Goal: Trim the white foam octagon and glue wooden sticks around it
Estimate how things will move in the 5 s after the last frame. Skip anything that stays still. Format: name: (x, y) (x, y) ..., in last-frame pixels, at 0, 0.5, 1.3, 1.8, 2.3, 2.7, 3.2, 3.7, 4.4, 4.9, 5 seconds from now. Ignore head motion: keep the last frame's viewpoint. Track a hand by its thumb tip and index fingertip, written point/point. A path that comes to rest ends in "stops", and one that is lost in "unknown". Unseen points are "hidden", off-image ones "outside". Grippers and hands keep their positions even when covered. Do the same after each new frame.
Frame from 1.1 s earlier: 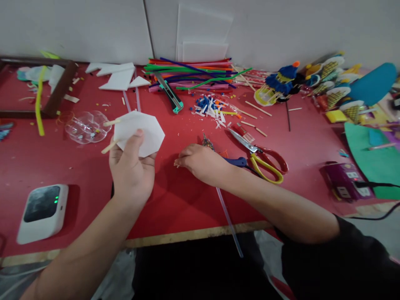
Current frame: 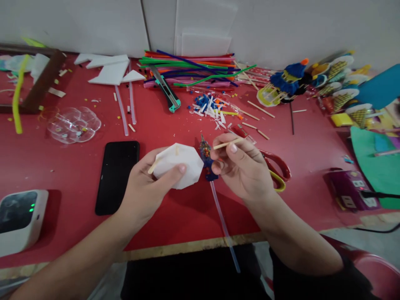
white foam octagon: (179, 165) (183, 171) (156, 150) (167, 156) (173, 159) (175, 160) (175, 161) (174, 160) (157, 149) (163, 152) (163, 152)
blue hot glue gun: (208, 160) (208, 160) (213, 164) (218, 170) (226, 177) (234, 185) (234, 183) (234, 184) (210, 158) stops
short wooden stick: (227, 143) (223, 146) (188, 172) stops
short wooden stick: (185, 185) (185, 185) (185, 185) (185, 185) (185, 185) (185, 185) (185, 185) (185, 185) (185, 185) (220, 156) (228, 148)
left hand: (185, 166)/(175, 151) (193, 169)/(186, 158) (166, 146)/(155, 141) (173, 155)/(163, 143) (178, 161)/(170, 150) (179, 164)/(172, 152) (181, 163)/(174, 152) (180, 164)/(173, 153) (166, 146)/(150, 138) (171, 148)/(157, 139) (171, 149)/(158, 140)
right hand: (224, 146)/(218, 143) (224, 142)/(228, 143) (233, 176)/(215, 159) unknown

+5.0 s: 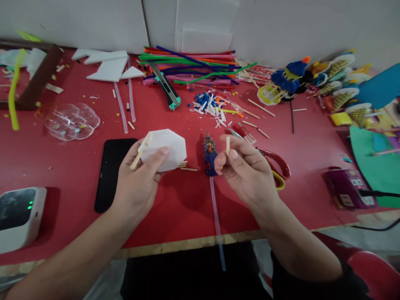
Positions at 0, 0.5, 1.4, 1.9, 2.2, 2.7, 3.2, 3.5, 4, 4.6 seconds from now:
white foam octagon: (163, 150) (169, 156) (192, 179) (192, 180) (192, 180) (191, 179) (191, 179) (191, 178) (175, 155) (168, 150)
blue hot glue gun: (211, 156) (211, 156) (211, 156) (211, 156) (211, 156) (211, 156) (211, 156) (211, 156) (211, 156) (247, 143)
short wooden stick: (228, 146) (233, 146) (224, 169) (218, 169) (216, 168) (214, 169) (213, 170) (213, 170) (176, 140) (158, 127)
left hand: (171, 147)/(157, 137) (179, 151)/(173, 143) (201, 181)/(201, 168) (203, 181)/(202, 170) (202, 181)/(203, 170) (201, 181)/(201, 168) (202, 180)/(202, 170) (202, 180)/(202, 170) (180, 155)/(171, 144) (176, 150)/(163, 141)
right hand: (227, 153)/(223, 144) (232, 144)/(226, 151) (224, 174)/(235, 167) (222, 173)/(222, 175) (223, 174)/(221, 177) (220, 174)/(217, 178) (216, 178)/(214, 183) (215, 178)/(213, 181) (228, 170)/(219, 149) (232, 155)/(234, 152)

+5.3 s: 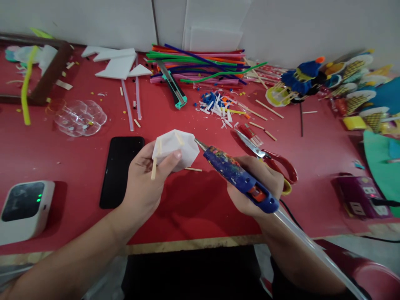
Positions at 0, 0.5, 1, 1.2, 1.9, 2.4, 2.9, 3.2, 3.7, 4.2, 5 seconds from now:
white foam octagon: (176, 150) (177, 150) (176, 151) (176, 150) (168, 145) (173, 149) (191, 170) (189, 172) stops
blue hot glue gun: (239, 177) (239, 174) (240, 174) (240, 174) (214, 153) stops
short wooden stick: (194, 169) (194, 169) (194, 169) (194, 169) (194, 169) (203, 163) (233, 161) (226, 164) (222, 167) (219, 169) (215, 172)
short wooden stick: (179, 141) (182, 143) (186, 143) (186, 143) (169, 135) (177, 138) (207, 158) (206, 158) (206, 160) (207, 166) (204, 172)
left hand: (182, 152)/(174, 141) (182, 152)/(175, 141) (184, 154)/(175, 141) (184, 153)/(175, 142) (178, 148)/(168, 140) (183, 151)/(173, 141) (199, 170)/(193, 158) stops
right hand: (229, 179)/(230, 173) (230, 180)/(235, 177) (233, 179)/(236, 178) (233, 179)/(236, 178) (216, 168)/(210, 160) (212, 170)/(204, 173) (228, 168)/(229, 158) (225, 167)/(234, 159) (221, 171)/(227, 166) (218, 172)/(222, 172) (219, 176)/(216, 177)

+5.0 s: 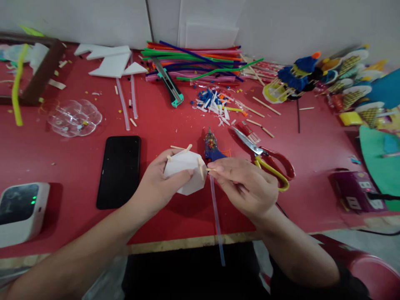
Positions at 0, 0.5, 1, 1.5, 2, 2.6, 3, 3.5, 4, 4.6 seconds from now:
white foam octagon: (186, 172) (179, 159) (187, 167) (185, 162) (183, 160) (184, 161) (190, 171) (190, 175) stops
short wooden stick: (211, 170) (206, 155) (220, 166) (214, 166) (212, 163) (216, 177) (218, 185) (219, 189) stops
short wooden stick: (201, 171) (190, 149) (202, 160) (205, 165) (207, 166) (211, 163) (219, 166) (216, 168) (214, 168) (213, 169)
left hand: (195, 170)/(189, 158) (187, 159)/(177, 153) (198, 170)/(185, 170) (193, 165)/(176, 171) (195, 167)/(176, 170) (192, 167)/(181, 167) (199, 175)/(194, 168) (200, 176)/(199, 163) (200, 175)/(199, 161) (198, 173)/(198, 161)
right hand: (216, 174)/(212, 175) (208, 176)/(219, 170) (208, 171)/(211, 173) (209, 176)/(211, 182) (210, 177)/(211, 182) (218, 173)/(220, 179) (221, 174)/(227, 166) (223, 171)/(218, 168) (223, 172)/(215, 170) (222, 172)/(215, 171)

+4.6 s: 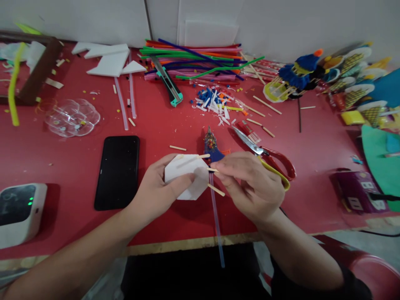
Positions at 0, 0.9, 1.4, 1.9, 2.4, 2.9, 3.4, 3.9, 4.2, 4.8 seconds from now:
white foam octagon: (187, 176) (189, 164) (193, 166) (194, 167) (177, 153) (181, 146) (181, 146) (180, 150) (176, 149) (175, 147)
blue hot glue gun: (212, 150) (212, 150) (212, 150) (212, 150) (212, 150) (219, 158) (230, 146) (243, 151) (249, 160) (243, 167)
short wooden stick: (216, 190) (217, 172) (222, 183) (221, 183) (185, 130) (191, 123) (183, 123) (175, 125) (169, 127) (174, 132)
short wooden stick: (212, 170) (199, 163) (204, 174) (207, 178) (169, 128) (175, 122) (167, 126) (161, 136) (151, 136) (156, 144)
left hand: (197, 174)/(197, 162) (198, 170)/(185, 162) (204, 174)/(187, 169) (205, 176)/(189, 170) (185, 154)/(178, 143) (161, 138)/(178, 133) (168, 152)/(169, 143) (176, 151)/(171, 137) (175, 149)/(172, 136) (175, 151)/(169, 141)
right hand: (222, 173)/(214, 172) (221, 201)/(224, 159) (218, 202)/(215, 162) (215, 204)/(216, 166) (228, 162)/(227, 144) (234, 167)/(223, 156) (229, 159)/(228, 151) (238, 165)/(234, 157) (238, 173)/(235, 162) (234, 177)/(233, 169)

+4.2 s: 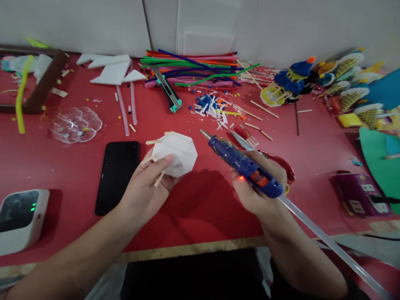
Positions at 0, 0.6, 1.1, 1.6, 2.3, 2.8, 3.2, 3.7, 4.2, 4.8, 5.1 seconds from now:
white foam octagon: (175, 154) (174, 152) (174, 153) (174, 153) (156, 146) (159, 148) (160, 148) (164, 151) (185, 168) (189, 171) (189, 171)
blue hot glue gun: (244, 166) (239, 173) (240, 170) (241, 169) (212, 163) (212, 158) stops
short wooden stick: (169, 133) (173, 138) (177, 141) (179, 143) (151, 130) (154, 131) (156, 132) (159, 133) (191, 153) (201, 161) (201, 162)
short wooden stick: (151, 142) (155, 150) (158, 153) (161, 153) hidden hidden hidden hidden hidden (182, 168) (182, 168)
short wooden stick: hidden hidden hidden hidden (178, 171) (182, 178) (182, 179) (221, 163) (226, 170) (222, 167) (221, 167)
left hand: (175, 155)/(171, 141) (175, 156)/(169, 147) (176, 156)/(169, 146) (177, 156)/(169, 147) (159, 147)/(149, 134) (161, 149)/(151, 133) (162, 149)/(154, 133) (168, 152)/(159, 134) (192, 167)/(186, 158) (195, 171)/(193, 165) (197, 172)/(193, 166)
right hand: (237, 177)/(233, 167) (233, 182)/(231, 173) (234, 180)/(235, 177) (234, 180)/(236, 179) (222, 170)/(212, 159) (188, 183)/(183, 184) (190, 181)/(182, 182) (224, 169)/(211, 163) (220, 171)/(216, 164) (221, 172)/(227, 166) (220, 172)/(227, 168)

